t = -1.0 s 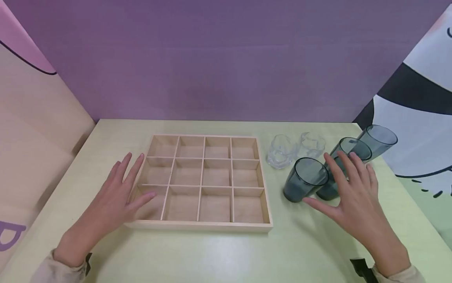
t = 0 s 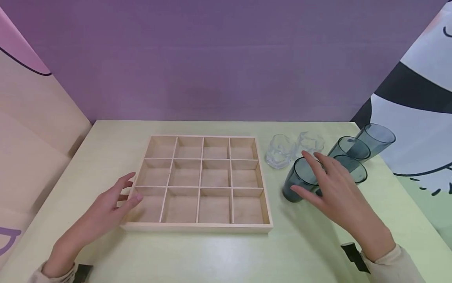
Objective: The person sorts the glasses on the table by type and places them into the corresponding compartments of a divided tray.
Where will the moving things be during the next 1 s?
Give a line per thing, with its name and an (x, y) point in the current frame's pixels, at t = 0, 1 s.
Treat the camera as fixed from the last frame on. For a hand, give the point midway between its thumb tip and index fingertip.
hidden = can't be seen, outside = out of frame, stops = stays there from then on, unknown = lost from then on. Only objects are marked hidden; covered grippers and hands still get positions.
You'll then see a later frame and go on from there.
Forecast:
left hand: (150, 182) (149, 192)

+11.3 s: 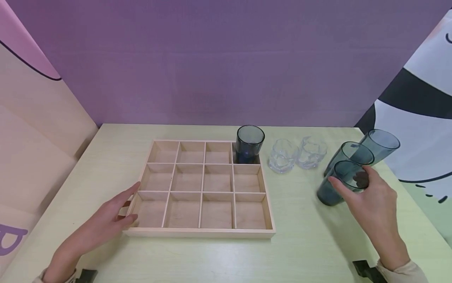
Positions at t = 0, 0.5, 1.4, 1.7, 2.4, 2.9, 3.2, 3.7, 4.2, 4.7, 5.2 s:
tall blue-gray glass: (343, 182) (343, 185) (343, 184) (341, 185) (343, 181) (343, 179) (338, 176) (330, 172) (318, 169) (302, 161) (281, 153)
right hand: (350, 171) (352, 171) (350, 172) (348, 172) (349, 169) (350, 167) (344, 164) (334, 160) (321, 158) (303, 153) (282, 145)

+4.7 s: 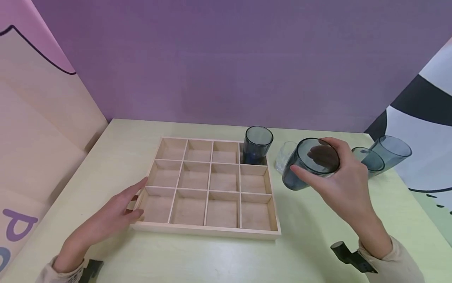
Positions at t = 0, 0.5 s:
tall blue-gray glass: (311, 163) (290, 154)
right hand: (312, 155) (291, 146)

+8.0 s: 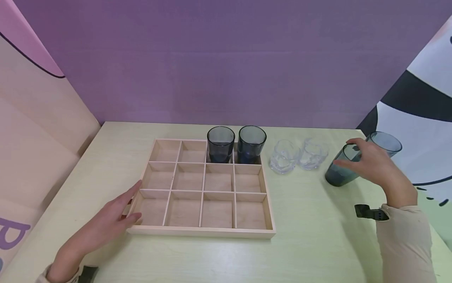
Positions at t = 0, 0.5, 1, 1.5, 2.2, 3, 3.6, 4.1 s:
tall blue-gray glass: (347, 165) (347, 165) (347, 165) (344, 166) (339, 166) (329, 164) (320, 163) (303, 162)
right hand: (345, 151) (345, 151) (344, 151) (343, 153) (337, 153) (328, 151) (318, 150) (301, 150)

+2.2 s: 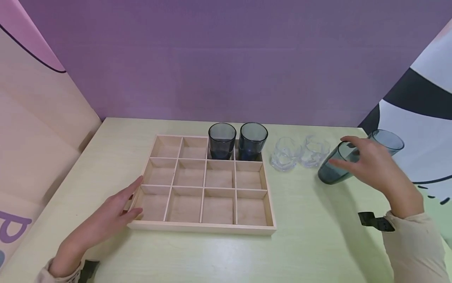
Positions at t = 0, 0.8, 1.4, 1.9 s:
tall blue-gray glass: (340, 163) (331, 160) (322, 159) (306, 157)
right hand: (338, 151) (329, 149) (320, 147) (303, 147)

